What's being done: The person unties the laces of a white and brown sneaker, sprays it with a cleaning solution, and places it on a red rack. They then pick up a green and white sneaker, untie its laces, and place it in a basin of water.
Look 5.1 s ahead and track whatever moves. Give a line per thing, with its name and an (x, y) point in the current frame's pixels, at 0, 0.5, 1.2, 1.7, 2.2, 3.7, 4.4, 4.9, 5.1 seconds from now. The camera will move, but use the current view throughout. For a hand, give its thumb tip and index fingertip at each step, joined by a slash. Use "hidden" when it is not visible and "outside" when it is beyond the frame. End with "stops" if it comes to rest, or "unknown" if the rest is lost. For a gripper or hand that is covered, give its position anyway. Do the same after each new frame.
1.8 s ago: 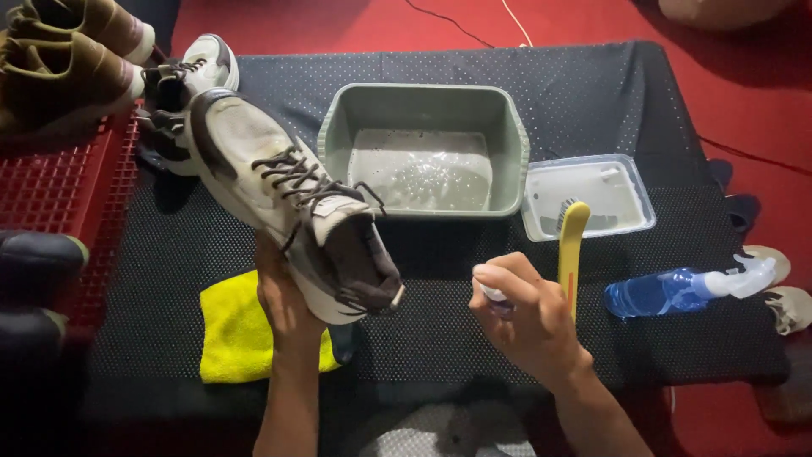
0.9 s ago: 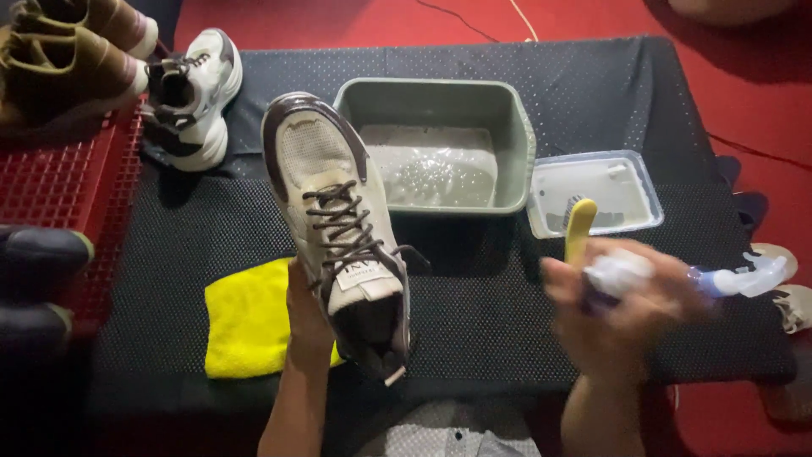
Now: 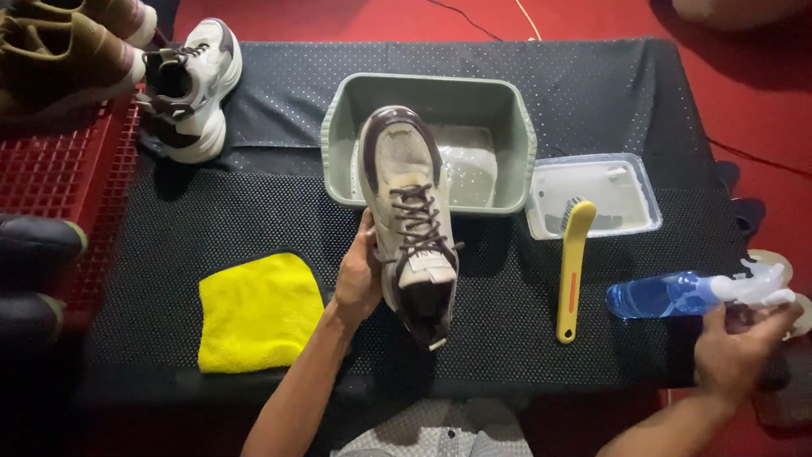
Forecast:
small dark spray bottle with white nozzle: (759, 305) (794, 344) (506, 333) (442, 327) (529, 367) (764, 320) stops
left hand: (381, 237)/(381, 206) (361, 227)/(347, 205) (351, 290)/(349, 270) (419, 306)/(415, 285) (424, 341)/(421, 317) (377, 311)/(379, 300) (391, 307)/(389, 299) (402, 320)/(398, 312) (394, 318)/(395, 314)
right hand: (719, 303)/(776, 290) (783, 315)/(782, 338) (488, 359)/(512, 286) (424, 346)/(432, 283) (495, 354)/(536, 347) (702, 362)/(734, 333) (474, 307)/(484, 271) (429, 327)/(437, 309) (431, 321)/(430, 321)

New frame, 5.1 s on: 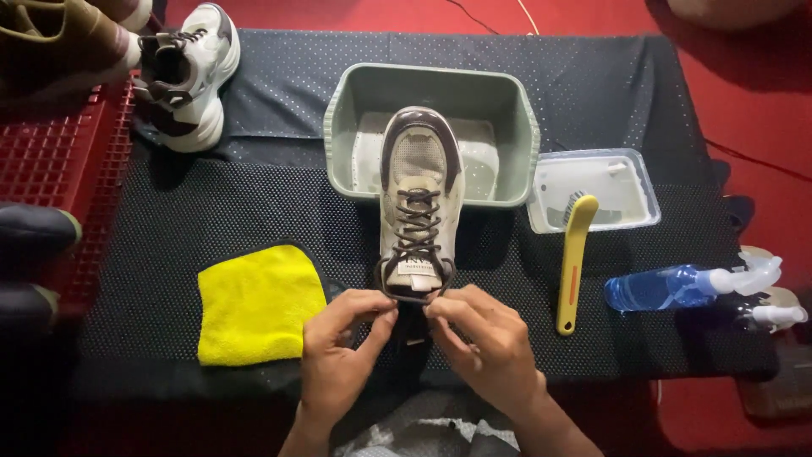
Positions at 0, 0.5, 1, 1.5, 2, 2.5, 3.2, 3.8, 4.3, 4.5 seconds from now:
white and brown sneaker: (419, 220) (417, 218) (419, 218) (419, 221) (421, 220) (420, 217) (421, 217) (421, 223) (399, 229) (334, 206)
left hand: (394, 311)/(395, 307) (400, 316)/(398, 305) (448, 341)/(446, 327) (398, 317)/(398, 304) (388, 306)/(389, 298) (409, 326)/(414, 310) (436, 340)/(422, 310) (429, 330)/(419, 311) (346, 342)/(338, 332) (278, 331)/(252, 329)
right hand: (431, 315)/(431, 315) (407, 330)/(424, 319) (452, 310)/(452, 300) (449, 313)/(452, 306) (434, 314)/(424, 300) (448, 300)/(441, 296) (447, 297)/(437, 279) (459, 303)/(453, 292) (474, 296)/(467, 285) (479, 294)/(471, 284)

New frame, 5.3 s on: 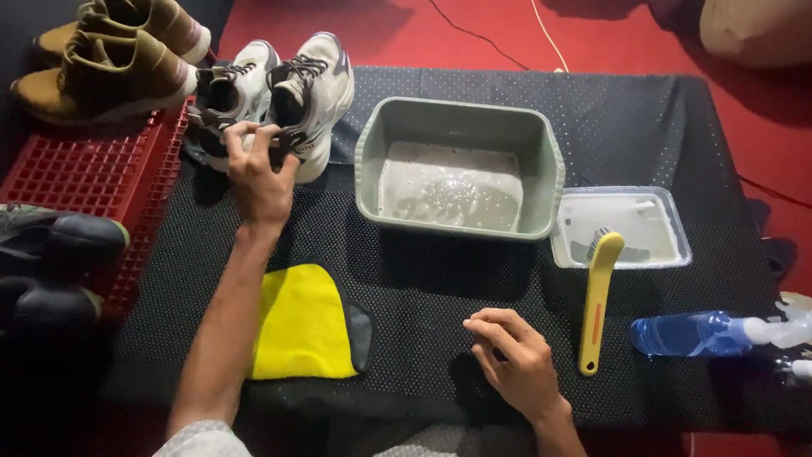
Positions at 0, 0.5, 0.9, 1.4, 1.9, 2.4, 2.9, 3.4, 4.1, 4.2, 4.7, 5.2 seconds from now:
white and brown sneaker: (308, 104) (293, 110) (293, 110) (293, 110) (286, 100) (298, 105) (249, 56) (107, 81) (36, 104) (37, 104) (26, 112) (25, 117)
white and brown sneaker: (235, 95) (235, 95) (222, 107) (214, 104) (202, 104) (153, 98) outside outside outside outside outside outside
left hand: (287, 154)/(279, 132) (276, 152)/(250, 108) (209, 139)/(214, 101) (209, 149)/(200, 104) (189, 136)/(205, 119) (239, 160)/(237, 145) (151, 163)/(120, 135) (133, 178)/(100, 154) (122, 167)/(80, 142) (110, 171)/(71, 144) (116, 178)/(72, 159) (111, 175)/(58, 140)
right hand: (476, 337)/(467, 327) (459, 328)/(449, 320) (398, 330)/(389, 316) (277, 191)/(273, 183) (268, 157)/(263, 127) (309, 151)/(301, 117) (294, 105)/(271, 64) (195, 99)/(153, 72) (151, 123)/(92, 87) (134, 124)/(74, 79) (107, 143)/(82, 100) (105, 139)/(66, 99)

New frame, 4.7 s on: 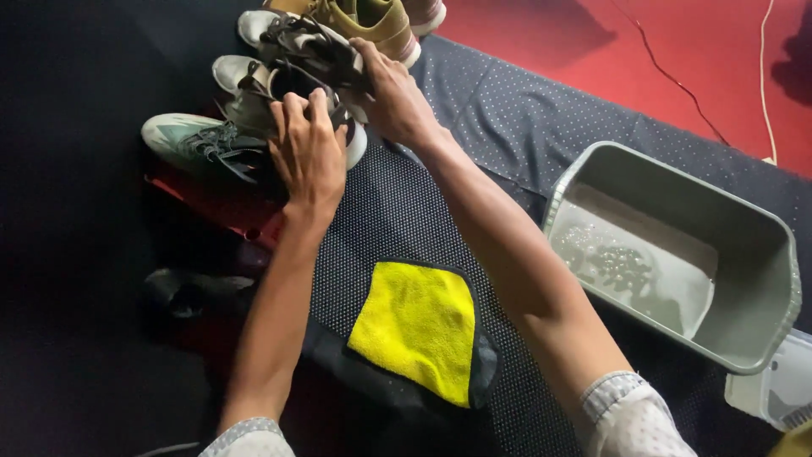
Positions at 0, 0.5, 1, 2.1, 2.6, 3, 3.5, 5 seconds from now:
white and brown sneaker: (311, 51) (309, 55) (292, 61) (306, 68) (306, 68) (297, 72) (319, 79) (319, 79)
white and brown sneaker: (282, 104) (281, 104) (266, 115) (280, 123) (271, 134) (270, 130) (284, 131) (284, 131)
green and white sneaker: (216, 150) (216, 150) (216, 150) (191, 169) (205, 173) (189, 170) (189, 170) (732, 313)
left hand: (343, 132)/(325, 105) (341, 127)/(318, 82) (332, 121)/(307, 79) (291, 215)/(276, 202) (285, 231)/(293, 200) (311, 177)/(269, 111) (304, 192)/(252, 135) outside
right hand: (346, 95)/(349, 50) (346, 91)/(337, 45) (342, 83)/(334, 45) (312, 154)/(342, 114) (328, 111)/(350, 120) (330, 81)/(331, 47) (351, 96)/(358, 84) (617, 388)/(721, 313)

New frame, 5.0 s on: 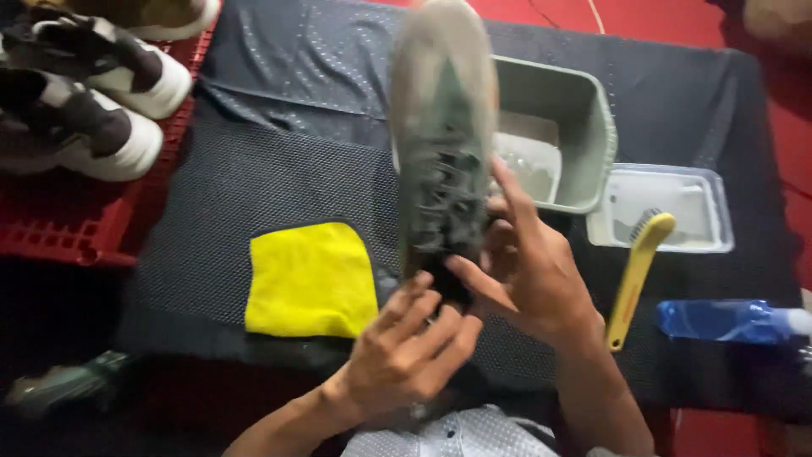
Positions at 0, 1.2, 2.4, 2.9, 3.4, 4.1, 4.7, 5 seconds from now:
green and white sneaker: (444, 152) (533, 212) (540, 216) (538, 216) (535, 215) (542, 217) (545, 213) (551, 216)
left hand: (466, 324)/(474, 319) (477, 269)/(488, 260) (492, 275)/(506, 260) (481, 271)/(492, 255) (474, 263)/(467, 266) (495, 278)/(503, 256) (516, 278)/(514, 259) (523, 281)/(514, 258)
right hand: (450, 266)/(491, 167) (529, 280)/(558, 232) (511, 287)/(521, 293) (521, 282)/(542, 251) (516, 282)/(538, 260) (548, 282)/(547, 265) (610, 283)/(600, 278) (574, 264)/(560, 256)

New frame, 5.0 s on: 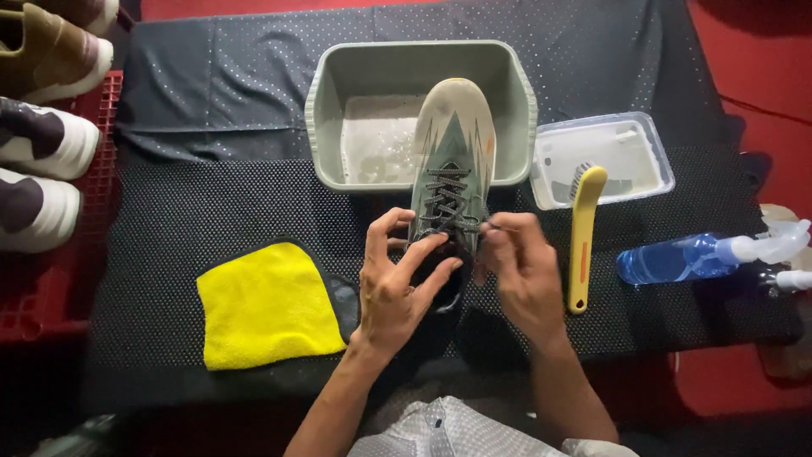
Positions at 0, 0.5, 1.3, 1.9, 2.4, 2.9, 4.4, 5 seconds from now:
left hand: (456, 259)/(441, 237) (425, 253)/(427, 249) (425, 280)/(405, 244) (421, 266)/(409, 229) (411, 262)/(419, 230) (420, 264)/(419, 236) stops
right hand: (500, 233)/(487, 227) (459, 262)/(472, 240) (456, 270)/(495, 231) (425, 255)/(420, 253) (527, 219)/(514, 214) (444, 276)/(440, 275) (458, 269)/(468, 291) (451, 269)/(464, 290)

